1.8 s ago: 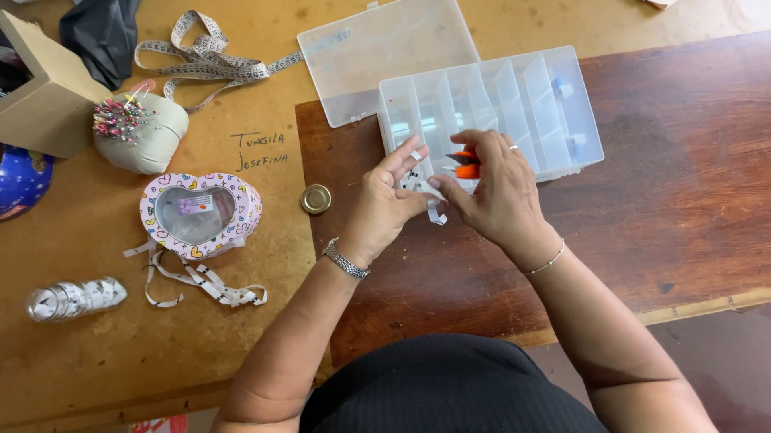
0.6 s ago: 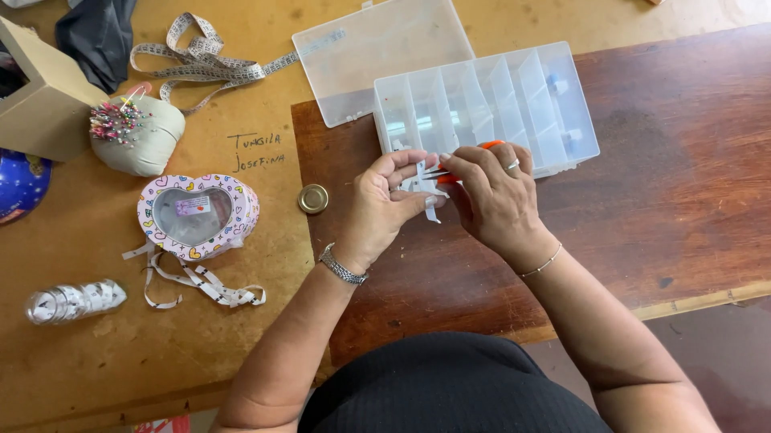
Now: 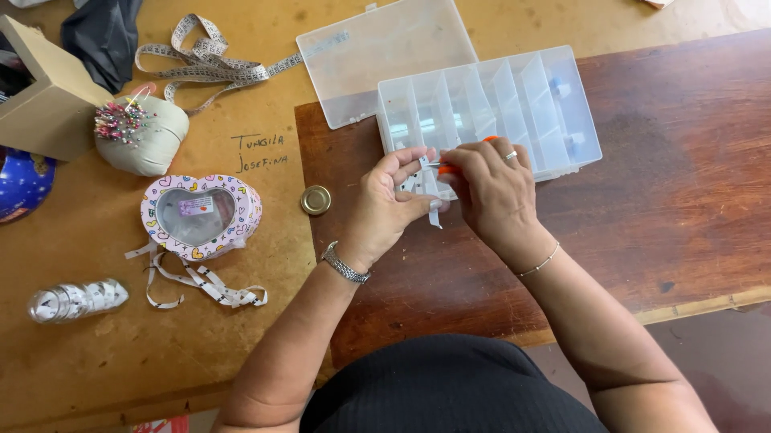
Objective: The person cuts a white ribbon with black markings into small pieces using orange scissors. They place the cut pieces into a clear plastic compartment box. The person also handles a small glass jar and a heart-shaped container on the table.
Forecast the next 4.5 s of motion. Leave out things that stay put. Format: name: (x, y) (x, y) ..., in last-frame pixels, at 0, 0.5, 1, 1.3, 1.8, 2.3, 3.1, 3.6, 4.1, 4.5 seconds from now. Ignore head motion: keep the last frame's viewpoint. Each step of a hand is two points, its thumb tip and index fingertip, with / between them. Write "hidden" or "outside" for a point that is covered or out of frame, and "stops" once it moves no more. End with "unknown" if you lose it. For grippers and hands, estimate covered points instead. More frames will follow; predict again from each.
orange scissors: (455, 166) (458, 182) (470, 159) (463, 172) (479, 158) (482, 170) (486, 193) (427, 246) (443, 285) (438, 307)
short white ribbon scrap: (430, 192) (432, 207) (428, 189) (432, 183) (414, 179) (419, 160) hidden hidden hidden hidden
long white ribbon with black markings: (224, 290) (224, 290) (224, 290) (224, 290) (224, 290) (224, 290) (224, 290) (225, 290) (280, 279) (338, 269)
left hand: (441, 205)/(426, 145) (434, 201)/(404, 131) (435, 201)/(435, 155) (442, 204)/(437, 151) (424, 191)/(413, 147) (414, 171)/(420, 147) (391, 267)/(402, 270) (195, 292)/(195, 286) (348, 302)/(347, 306) (400, 312)/(402, 312)
right hand: (443, 168)/(447, 155) (437, 190)/(435, 192) (455, 167)/(461, 142) (442, 181)/(442, 155) (455, 165)/(472, 142) (459, 177)/(474, 152) (472, 201)/(477, 173) (418, 258)/(417, 230) (412, 317)/(415, 268) (406, 320)/(412, 307)

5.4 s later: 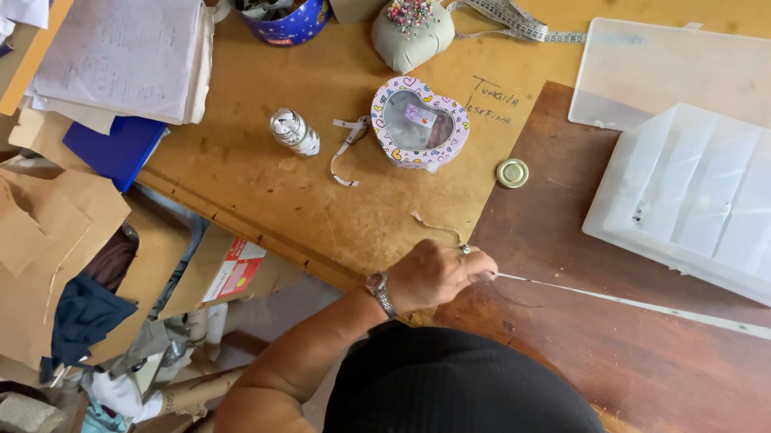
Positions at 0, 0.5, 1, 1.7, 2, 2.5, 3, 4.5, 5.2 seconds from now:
orange scissors: hidden hidden outside (671, 301) (643, 305) (581, 354) (701, 316) (712, 243) (708, 263)
long white ribbon with black markings: (590, 293) (601, 305) stops
medium white ribbon with black markings: (341, 150) (350, 121) (498, 221) (609, 259) (630, 263) (608, 192) (661, 290) (665, 248) (651, 261)
left hand: (491, 275)/(492, 272) (364, 140)/(361, 133) (501, 280)/(499, 275) (601, 215)/(592, 213) (626, 257)/(617, 272) (588, 157)/(603, 163) (640, 301)/(650, 291) (656, 265)/(697, 202) (647, 254)/(683, 167)

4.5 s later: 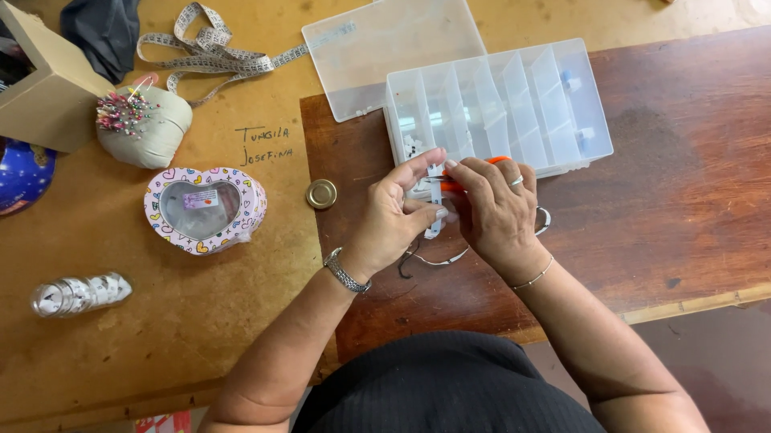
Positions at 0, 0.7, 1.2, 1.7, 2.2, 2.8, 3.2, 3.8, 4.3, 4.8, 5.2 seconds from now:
orange scissors: (458, 180) (474, 191) (470, 183) (472, 184) (482, 159) (460, 174) (488, 166) (482, 172) (466, 185) (461, 182) (491, 177)
medium white ribbon with black markings: (435, 202) (433, 219) (445, 213) (446, 214) (430, 204) (442, 205) (437, 214) (445, 216) (445, 201) (441, 203) (440, 210)
left hand: (446, 213)/(438, 149) (437, 208)/(410, 129) (444, 208)/(432, 149) (445, 213)/(432, 167) (443, 209)/(437, 161) (454, 212)/(440, 155) (445, 204)/(419, 129) (456, 221)/(452, 203) (454, 211)/(447, 162) (453, 210)/(445, 156) (444, 203)/(422, 135)
right hand: (443, 190)/(448, 161) (442, 190)/(444, 184) (438, 199)/(440, 203) (438, 198)/(444, 206) (471, 165)/(475, 134) (448, 180)/(450, 152) (455, 178)/(475, 149) (445, 173)/(447, 182) (454, 193)/(460, 162) (449, 190)/(453, 162) (455, 187)/(474, 162)

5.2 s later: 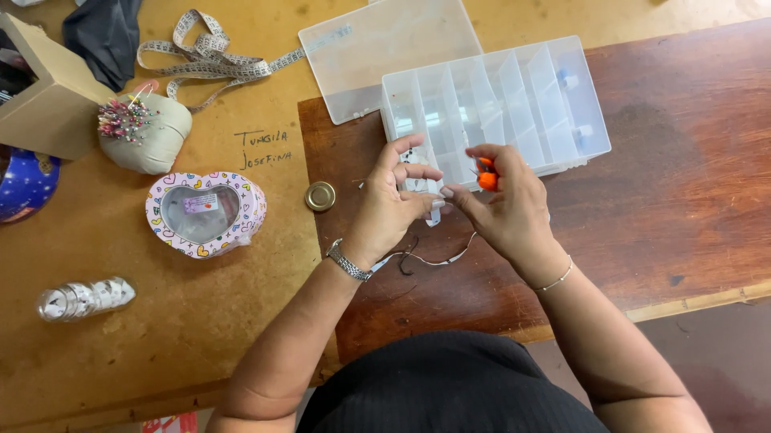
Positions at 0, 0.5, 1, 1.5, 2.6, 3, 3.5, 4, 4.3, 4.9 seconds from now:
orange scissors: (487, 176) (469, 171) (460, 185) (481, 177) (456, 186) (483, 189) (479, 169) (460, 188) (478, 175) (489, 194)
medium white ribbon with black markings: (436, 209) (441, 219) (441, 200) (439, 215) (438, 200) (437, 209) (441, 209) (441, 195) (429, 192) hidden
left hand: (440, 202)/(417, 135) (447, 218)/(452, 200) (449, 210)/(445, 158) (443, 208)/(418, 133) (449, 212)/(444, 160) (440, 207)/(412, 127) (458, 218)/(456, 177) (448, 211)/(440, 159) (433, 196)/(423, 154) (409, 150)/(422, 127)
right hand: (451, 187)/(469, 161) (443, 177)/(443, 157) (448, 192)/(451, 162) (443, 193)/(470, 155) (451, 189)/(449, 169) (451, 195)/(457, 181) (464, 174)/(470, 143) (452, 191)/(452, 166) (464, 182)/(472, 158) (467, 203)/(479, 171)

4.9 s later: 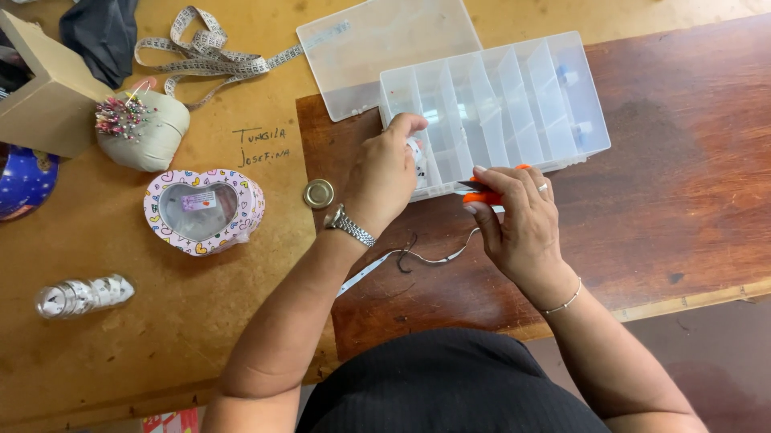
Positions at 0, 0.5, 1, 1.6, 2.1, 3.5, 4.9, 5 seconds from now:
orange scissors: (485, 192) (519, 209) (531, 253) (412, 276) (438, 295) (476, 287) (515, 285) (512, 287)
clear plastic compartment box: (494, 109) (494, 109) (494, 109) (492, 118) (458, 141) (458, 141) (456, 131) (455, 132)
long white ribbon with black markings: (443, 261) (443, 261) (443, 261) (459, 245) (462, 261) (366, 264) (424, 271) (419, 275)
left hand: (406, 148)/(420, 125) (372, 163)/(367, 162) (389, 183)/(400, 179) (421, 197)/(424, 186) (423, 316)/(414, 265) (442, 300)/(448, 269) (444, 232)/(439, 205) (440, 213)/(431, 196)
right hand: (464, 201)/(476, 169) (480, 216)/(509, 182) (502, 238)/(510, 222) (404, 272)/(411, 260) (414, 291)/(417, 288) (452, 294)/(457, 285) (468, 295)/(459, 279) (466, 297)/(458, 282)

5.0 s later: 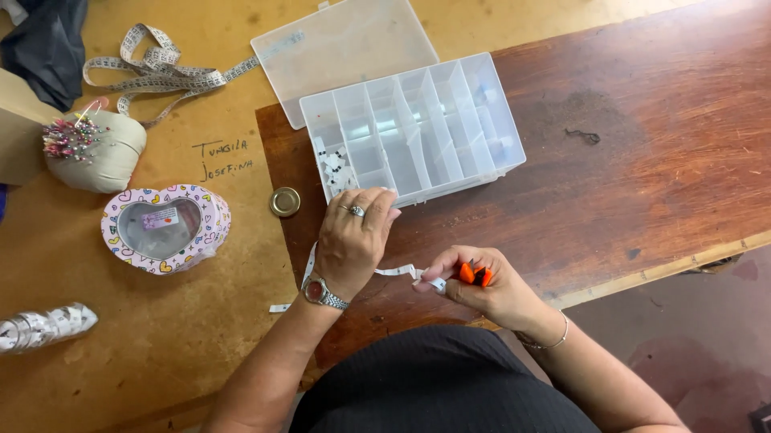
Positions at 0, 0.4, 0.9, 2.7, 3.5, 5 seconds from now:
orange scissors: (475, 274) (475, 272) hidden (414, 247) stops
small glass jar: (43, 327) (43, 327) (43, 327) (235, 268) (241, 271) (363, 248)
long white ribbon with black markings: (385, 272) (384, 286) (356, 259) stops
tangled white ribbon with black stripes: hidden hidden hidden (691, 143) (645, 137) (513, 182)
left hand: (401, 210)/(392, 194) (389, 199)/(388, 204) (158, 299)/(96, 318) (266, 262)/(214, 250) (275, 268)/(228, 252) (329, 282)/(339, 249)

